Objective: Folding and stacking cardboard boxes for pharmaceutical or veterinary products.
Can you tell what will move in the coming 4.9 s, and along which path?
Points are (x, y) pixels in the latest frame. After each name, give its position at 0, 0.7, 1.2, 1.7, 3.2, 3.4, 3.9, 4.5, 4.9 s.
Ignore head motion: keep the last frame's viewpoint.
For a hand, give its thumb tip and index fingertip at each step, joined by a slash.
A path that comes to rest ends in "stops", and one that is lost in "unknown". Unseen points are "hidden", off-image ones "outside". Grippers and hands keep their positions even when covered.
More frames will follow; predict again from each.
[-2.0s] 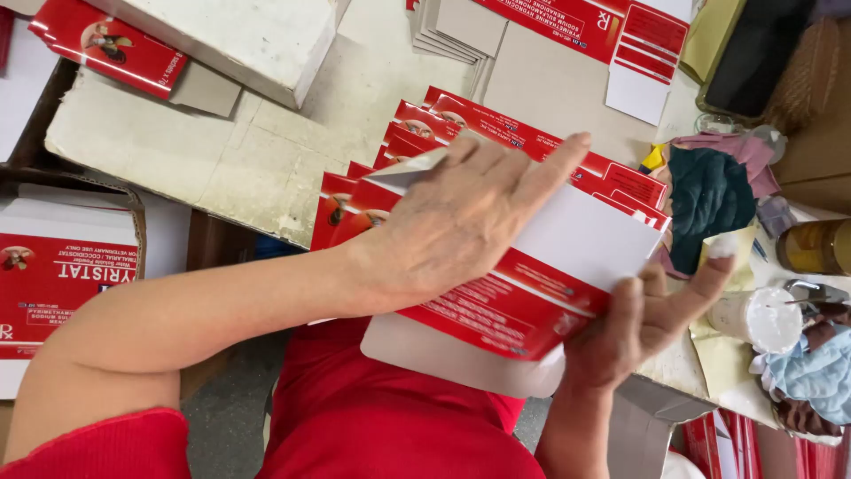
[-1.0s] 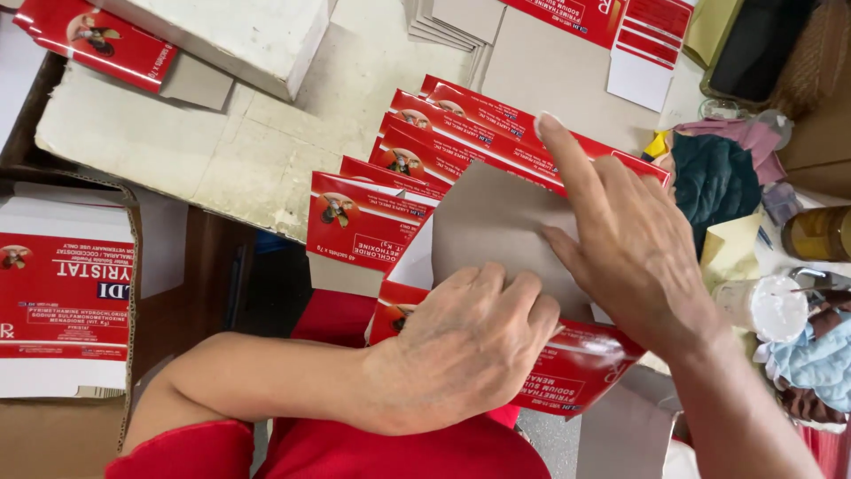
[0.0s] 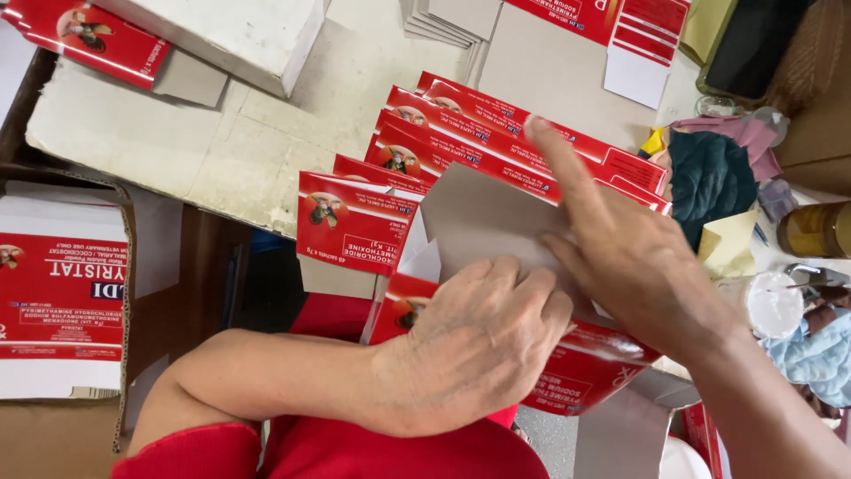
red and white printed carton: (512, 319) (494, 314) (463, 267) (465, 267) hidden hidden hidden hidden hidden
red and white printed carton: (572, 37) (572, 37) (572, 37) (566, 26) (505, 260) (484, 255) (484, 254) (475, 257) (500, 234)
left hand: (535, 330)/(529, 318) (524, 297)/(498, 294) (477, 244)/(494, 159) (474, 227)/(500, 167) (339, 118)/(419, 105) (328, 101)/(405, 127) (381, 162)/(399, 125) (334, 155)/(373, 165) (393, 176)/(382, 92)
right hand: (552, 243)/(557, 125) (638, 249)/(686, 195) (586, 214)/(610, 164) (596, 78)/outside (604, 235)/(666, 179) (578, 212)/(636, 144) (656, 223)/(717, 196) (606, 269)/(703, 217) (551, 259)/(652, 229)

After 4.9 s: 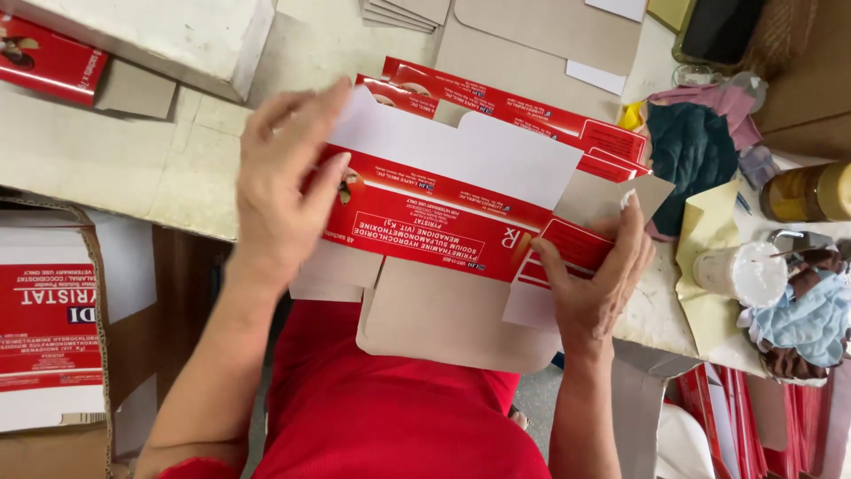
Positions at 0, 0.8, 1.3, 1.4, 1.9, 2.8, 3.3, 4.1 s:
red and white printed carton: (459, 229) (471, 239) (471, 243) (470, 243) (464, 242) (469, 268) (471, 286) (474, 313)
left hand: (359, 175)/(332, 87) (435, 254)/(390, 156) (432, 256)/(387, 158) (431, 255)/(387, 157) (438, 251)/(386, 173) (453, 211)/(537, 160) (501, 262)/(479, 234) (510, 293)/(496, 282)
right hand: (535, 242)/(632, 202) (753, 311)/(732, 278) (653, 238)/(636, 215) (670, 242)/(650, 225) (618, 210)/(621, 168) (595, 248)/(703, 233) (519, 289)/(574, 186) (541, 273)/(543, 164)

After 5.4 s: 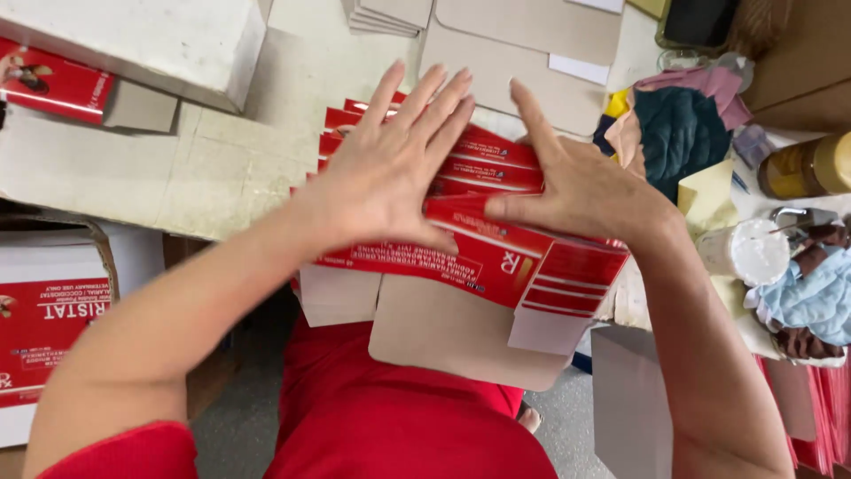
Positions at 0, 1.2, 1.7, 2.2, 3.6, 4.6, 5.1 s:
stack of folded red cartons: (472, 193) (563, 73) (556, 130) (469, 105) (441, 134) (536, 105) (588, 76)
multicolored cloth pad: (675, 130) hidden hidden hidden hidden hidden (701, 145)
left hand: (450, 240)/(459, 95) (520, 141)/(495, 33) (493, 167)/(485, 91) (446, 167)/(454, 6) (284, 220)/outside (376, 143)/(348, 23) (630, 202)/(662, 187)
right hand: (489, 192)/(535, 72) (530, 173)/outside (510, 239)/outside (600, 187)/outside (593, 240)/(733, 2) (734, 198)/outside unknown

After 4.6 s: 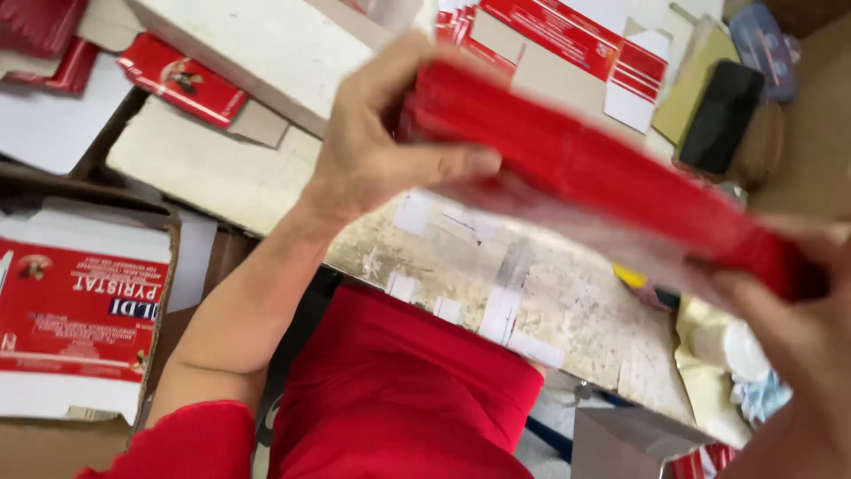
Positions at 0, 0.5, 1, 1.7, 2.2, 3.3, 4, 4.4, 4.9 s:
stack of folded red cartons: (598, 180) (635, 168) (666, 157) (579, 241) (581, 250) (571, 248) (577, 250) (557, 245) (570, 228)
multicolored cloth pad: hidden (691, 237) (343, 168) (472, 174) (456, 193) (445, 169) (451, 168) (429, 181) (446, 186)
left hand: (483, 182)/(485, 99) (637, 279)/(664, 271) (295, 118)/(306, 89) (520, 159)/(506, 131) (506, 169)/(531, 149) (506, 179)/(528, 154) (533, 197)/(540, 186) (460, 186)/(478, 171) (508, 210)/(515, 201)

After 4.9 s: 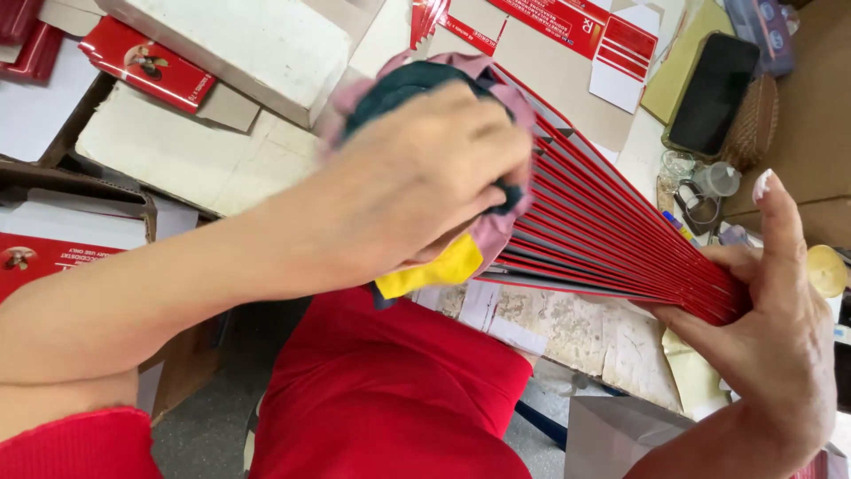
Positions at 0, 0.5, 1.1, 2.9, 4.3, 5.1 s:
stack of folded red cartons: (565, 220) (553, 199) (563, 198) (570, 187) (562, 201) (566, 199)
multicolored cloth pad: (432, 173) (381, 151) (405, 158) (278, 177) stops
left hand: (496, 198)/(503, 189) (386, 110)/(384, 89) (436, 170)/(455, 136) outside/(393, 447) (403, 192)/(418, 120) (354, 199)/(377, 147)
right hand: (647, 302)/(778, 182) (643, 297)/(778, 181) (631, 300)/(770, 181) (656, 294)/(814, 187) (652, 303)/(809, 196) (656, 306)/(819, 200)

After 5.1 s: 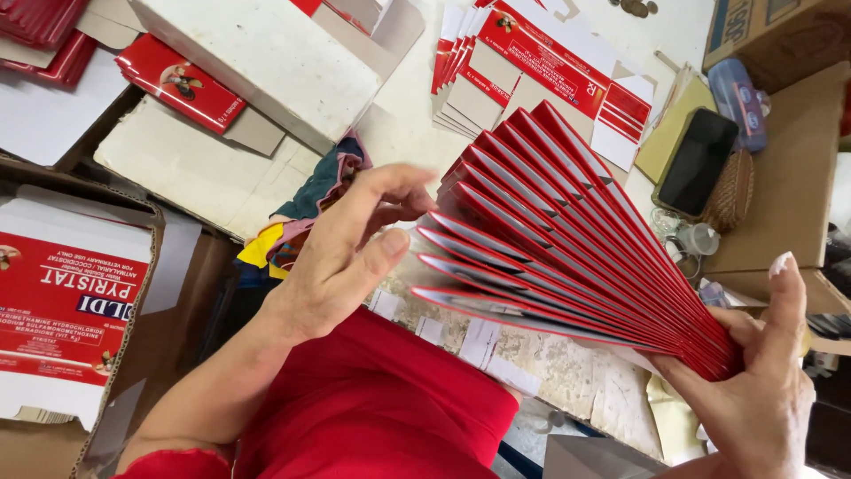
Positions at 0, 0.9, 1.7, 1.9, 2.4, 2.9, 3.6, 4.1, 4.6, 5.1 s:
stack of folded red cartons: (572, 246) (563, 260) (559, 275) (566, 270) (559, 287) (548, 238) (542, 272) (546, 283) (550, 279) (532, 261)
multicolored cloth pad: (303, 213) (303, 213) (303, 213) (303, 213) (303, 213) (356, 208) (297, 193) (470, 192) (469, 150) (443, 172)
red and white printed carton: hidden hidden (581, 205) (573, 214) (575, 154) stops
left hand: (408, 239)/(428, 195) (463, 181)/(489, 134) (398, 373)/(459, 167) (464, 306)/(469, 173) (461, 303)/(469, 203) (358, 215)/(350, 175) (232, 145)/(241, 146) (493, 230)/(482, 209) (477, 226)/(502, 200) (419, 189)/(431, 170)
right hand: (651, 352)/(792, 268) (650, 359)/(797, 274) (646, 358)/(804, 281) (658, 342)/(801, 248) (638, 363)/(746, 243) (630, 324)/(767, 219) (637, 359)/(773, 263) (625, 352)/(746, 256) (621, 351)/(728, 255) (627, 351)/(738, 257)

